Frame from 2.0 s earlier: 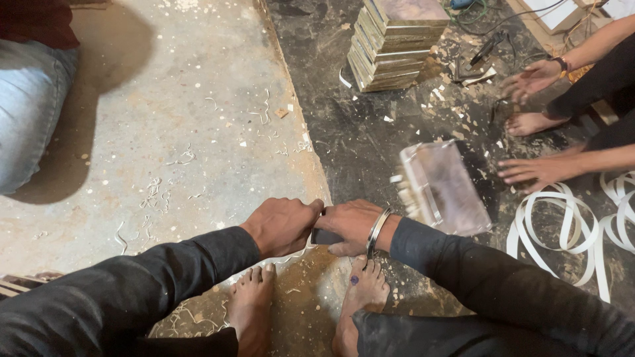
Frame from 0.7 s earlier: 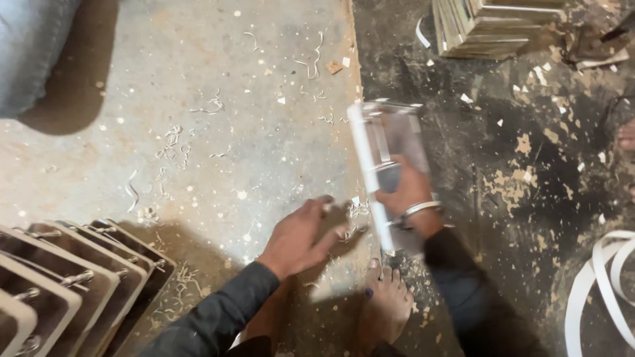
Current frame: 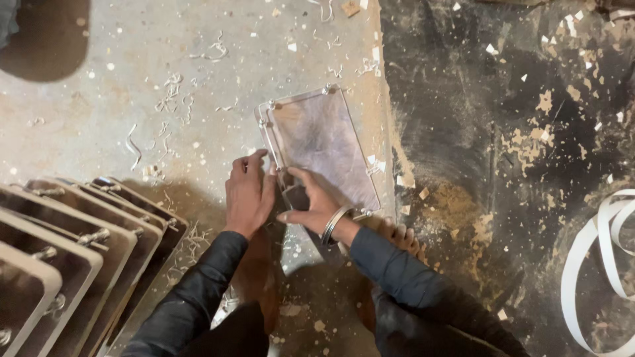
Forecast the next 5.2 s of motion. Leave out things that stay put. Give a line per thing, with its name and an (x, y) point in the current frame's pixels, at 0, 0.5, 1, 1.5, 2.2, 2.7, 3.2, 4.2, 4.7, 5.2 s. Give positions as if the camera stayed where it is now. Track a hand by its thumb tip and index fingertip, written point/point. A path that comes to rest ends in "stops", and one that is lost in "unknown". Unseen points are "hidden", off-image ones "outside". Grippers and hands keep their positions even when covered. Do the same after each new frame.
marbled shelf board with metal rail: (319, 159) (312, 152) (298, 180) (296, 173) (290, 174) (286, 173) (269, 179) (274, 182) stops
flat slotted metal blade: (306, 210) (375, 207) (349, 206) (345, 219) (364, 184) (366, 194) (347, 228) (347, 188) (338, 191) (341, 193)
left hand: (271, 174)/(262, 152) (273, 169)/(266, 136) (246, 172)/(246, 147) (302, 175)/(270, 134) (300, 178)/(287, 145) (294, 173)/(287, 143) (282, 165)/(259, 139) (289, 165)/(261, 141) (285, 162)/(260, 138) (286, 160)/(259, 137)
right hand: (275, 218)/(284, 163) (368, 166)/(365, 157) (341, 170)/(344, 169) (335, 181)/(342, 177) (348, 150)/(351, 140) (353, 160)/(353, 151) (339, 205)/(340, 199) (337, 189)/(337, 184) stops

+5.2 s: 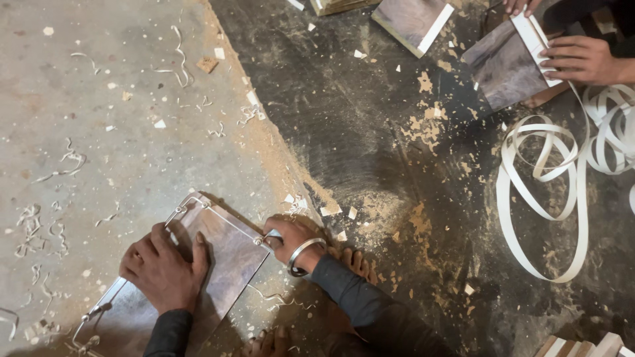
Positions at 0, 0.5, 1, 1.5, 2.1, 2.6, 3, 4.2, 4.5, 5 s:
marbled shelf board with metal rail: (174, 283) (180, 284) (180, 281) (181, 281) (179, 282) (181, 282) (183, 281) (191, 305) (192, 311) (193, 313)
flat slotted metal blade: (276, 237) (284, 237) (288, 238) (286, 229) (288, 234) (257, 213) (273, 218) (277, 246) (275, 242) (275, 241)
left hand: (200, 234)/(161, 224) (199, 239)/(164, 225) (199, 244)/(169, 227) (215, 242)/(169, 226) (213, 241)/(169, 228) (221, 241)/(169, 227) (214, 240)/(168, 225) (221, 256)/(192, 245) (221, 259)/(202, 259) (223, 258)/(204, 257)
right hand: (270, 240)/(267, 233) (275, 238)/(274, 232) (278, 237)/(276, 231) (277, 234)/(273, 226) (276, 234)/(275, 227) (247, 217)/(244, 211) (261, 228)/(258, 221) (260, 240)/(259, 234) stops

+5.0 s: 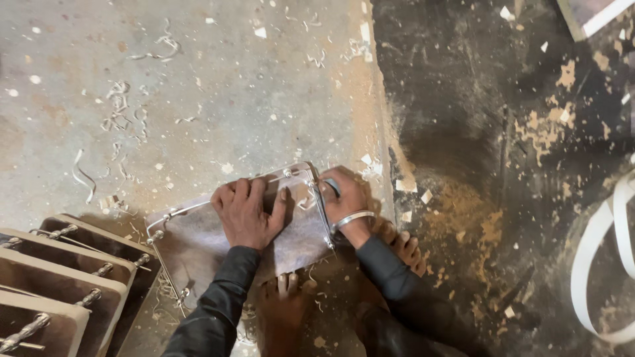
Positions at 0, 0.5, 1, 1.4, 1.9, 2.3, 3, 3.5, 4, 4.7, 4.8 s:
right hand: (322, 185)/(321, 176) (320, 190)/(318, 177) (321, 182)/(319, 173) (324, 180)/(320, 171) (322, 179)/(318, 168) (321, 177)/(317, 169) (319, 177)/(318, 167) (316, 172)/(316, 164) (316, 176)/(316, 170) (319, 178)/(307, 153) (319, 180)/(307, 156)

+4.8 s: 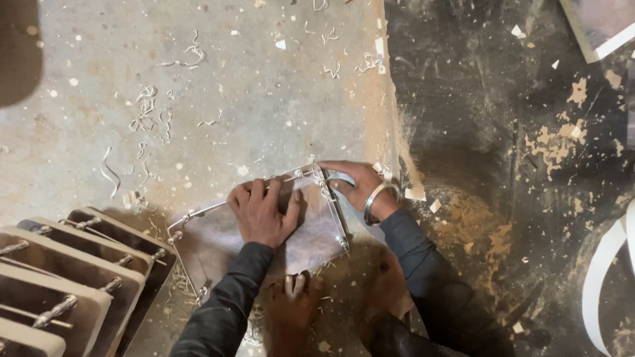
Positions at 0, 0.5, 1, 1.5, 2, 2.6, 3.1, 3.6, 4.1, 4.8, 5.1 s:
marbled shelf board with metal rail: (258, 231) (247, 191) (236, 182) stops
flat slotted metal blade: (350, 203) (358, 216) (339, 252) (332, 251) (335, 241) (341, 238) (336, 209) (338, 203) (337, 202) (337, 211) (334, 208)
left hand: (295, 196)/(279, 185) (303, 173)/(301, 158) (313, 208)/(283, 166) (308, 232)/(309, 185) (313, 228)/(310, 186) (305, 241)/(308, 200) (314, 235)/(311, 199) (307, 237)/(311, 200) (310, 235)/(311, 200) stops
right hand: (330, 186)/(319, 163) (344, 191)/(345, 182) (329, 217)/(330, 210) (325, 215)/(329, 206) (329, 208)/(330, 197) (328, 217)/(327, 212) (326, 205)/(322, 196) (326, 201)/(323, 194) (324, 199)/(320, 191) (323, 205)/(322, 191) (321, 202)/(316, 190)

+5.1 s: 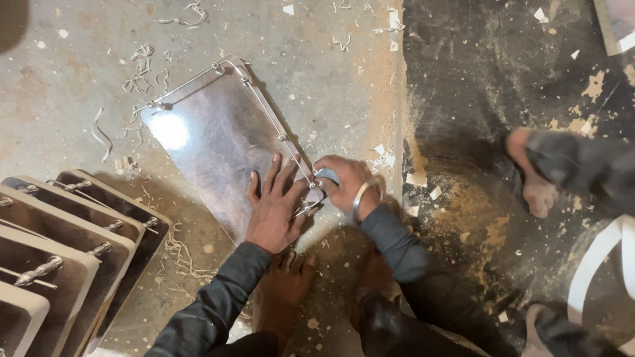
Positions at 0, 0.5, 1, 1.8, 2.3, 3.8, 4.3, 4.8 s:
marbled shelf board with metal rail: (230, 156) (231, 156) (232, 156) (230, 153) (238, 162) (244, 172) stops
flat slotted metal blade: (333, 188) (337, 191) (317, 150) (340, 183) (339, 191) (328, 202) (323, 192) (321, 164)
left hand: (309, 212)/(309, 179) (308, 214)/(302, 181) (307, 216)/(304, 190) (273, 180)/(265, 159) (315, 189)/(307, 188) (313, 206)/(305, 212) (313, 209)/(309, 208) (310, 209)/(308, 208)
right hand: (320, 182)/(316, 169) (310, 170)/(311, 154) (300, 150)/(302, 139) (314, 161)/(310, 148) (314, 164)/(312, 156) (313, 177)/(311, 168) (312, 168)/(309, 160) (307, 144)/(305, 138)

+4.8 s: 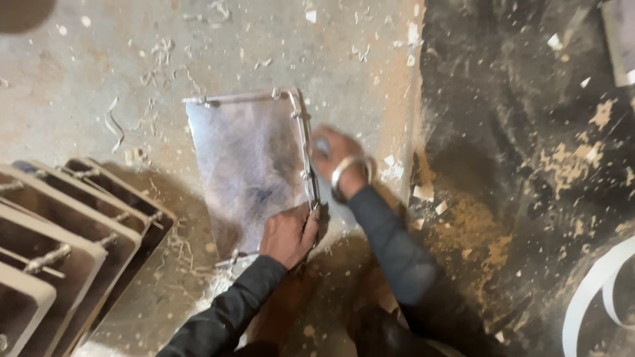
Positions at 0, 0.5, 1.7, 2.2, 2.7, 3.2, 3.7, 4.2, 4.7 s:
marbled shelf board with metal rail: (252, 174) (255, 173) (250, 181) (250, 180) (250, 180) (251, 181) (260, 179) (266, 147) (242, 155)
flat slotted metal blade: (328, 171) (329, 152) (322, 183) (324, 178) (327, 162) (333, 169) (358, 194) (378, 201) (350, 215)
left hand: (315, 215)/(313, 214) (316, 215)/(312, 212) (305, 177)/(300, 174) (306, 175)/(301, 172) (307, 174)/(301, 172) (308, 173)/(302, 170) (317, 207)/(312, 193) (294, 186)/(303, 171) (287, 202)/(281, 172)
right hand: (316, 150)/(314, 144) (304, 120)/(307, 112) (312, 140)/(314, 132) (313, 138)/(314, 136) (308, 114)/(312, 107) (316, 131)/(313, 108) (345, 154)/(345, 133) (363, 159)/(361, 145) (345, 181)/(345, 177)

